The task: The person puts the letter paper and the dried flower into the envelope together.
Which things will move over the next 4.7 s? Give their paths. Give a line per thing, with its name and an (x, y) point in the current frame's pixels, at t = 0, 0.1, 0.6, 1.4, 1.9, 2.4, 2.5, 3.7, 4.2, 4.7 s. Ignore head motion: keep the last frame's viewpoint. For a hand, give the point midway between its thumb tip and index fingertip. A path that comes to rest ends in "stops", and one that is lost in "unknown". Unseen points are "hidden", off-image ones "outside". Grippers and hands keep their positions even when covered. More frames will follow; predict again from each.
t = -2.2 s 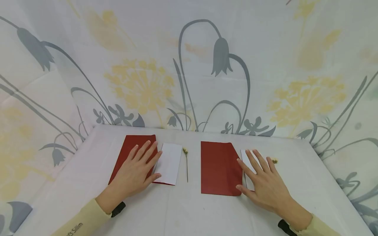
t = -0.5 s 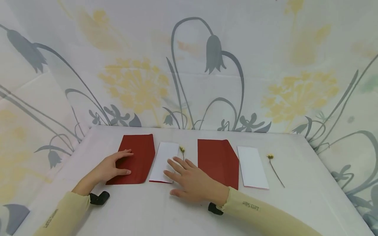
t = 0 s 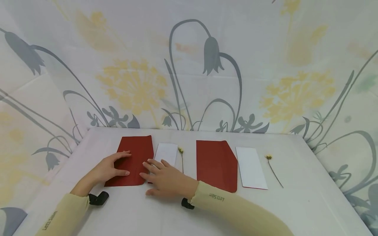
left hand: (133, 162) (133, 162) (138, 159) (140, 160) (139, 167) (139, 167) (139, 167) (139, 168) stops

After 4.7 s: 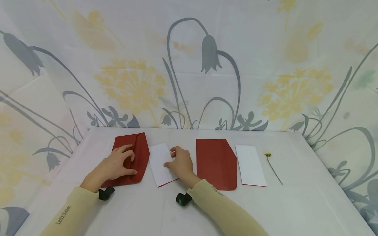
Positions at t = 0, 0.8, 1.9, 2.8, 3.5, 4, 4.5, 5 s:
folded white letter paper: (163, 165) (169, 160) (171, 154) (159, 150) (152, 155) (147, 159) (146, 161) (144, 161)
right hand: (169, 157) (177, 152) (180, 149) (170, 148) (162, 151) (156, 155) (155, 158) (151, 158)

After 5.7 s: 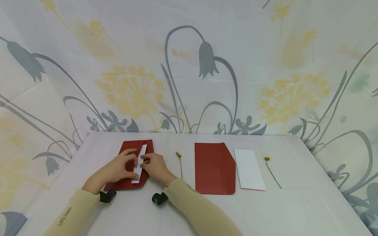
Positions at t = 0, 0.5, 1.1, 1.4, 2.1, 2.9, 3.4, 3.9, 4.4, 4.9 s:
right hand: (143, 161) (140, 160) (143, 159) (141, 159) (142, 159) (144, 158) (144, 160) (147, 159) (163, 156) (181, 154)

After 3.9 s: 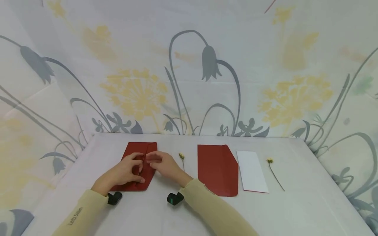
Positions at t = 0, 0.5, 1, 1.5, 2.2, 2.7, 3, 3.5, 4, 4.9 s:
dried yellow flower: (184, 167) (184, 167) (184, 167) (183, 169) (183, 168) (183, 169) (181, 169) (183, 166) (184, 160) (170, 160)
right hand: (150, 160) (166, 157) (184, 156) (184, 164) (182, 167) (182, 168) (183, 167) (183, 165) (185, 159) (169, 156)

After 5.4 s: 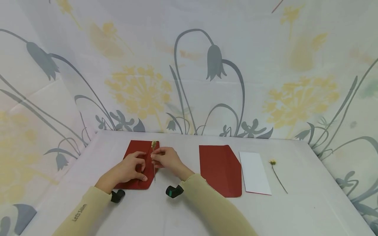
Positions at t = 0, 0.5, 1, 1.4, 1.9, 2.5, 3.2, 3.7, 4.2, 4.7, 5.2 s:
dried yellow flower: (154, 161) (148, 161) (148, 161) (150, 158) (147, 159) (145, 159) (143, 158) (144, 158) (142, 158) hidden hidden
right hand: (154, 155) (148, 156) (152, 153) (156, 150) (152, 151) (149, 153) (148, 155) (149, 154) (149, 155) (146, 157) (150, 155)

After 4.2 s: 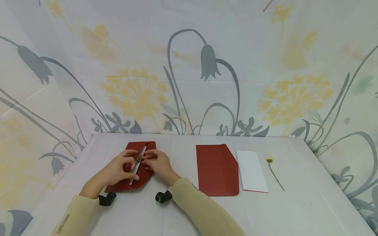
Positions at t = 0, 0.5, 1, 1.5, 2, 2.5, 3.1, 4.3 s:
left hand: (137, 172) (138, 173) (142, 177) stops
right hand: (146, 157) (143, 158) (147, 157) (153, 153) (160, 152) (173, 153) (191, 158) (235, 176)

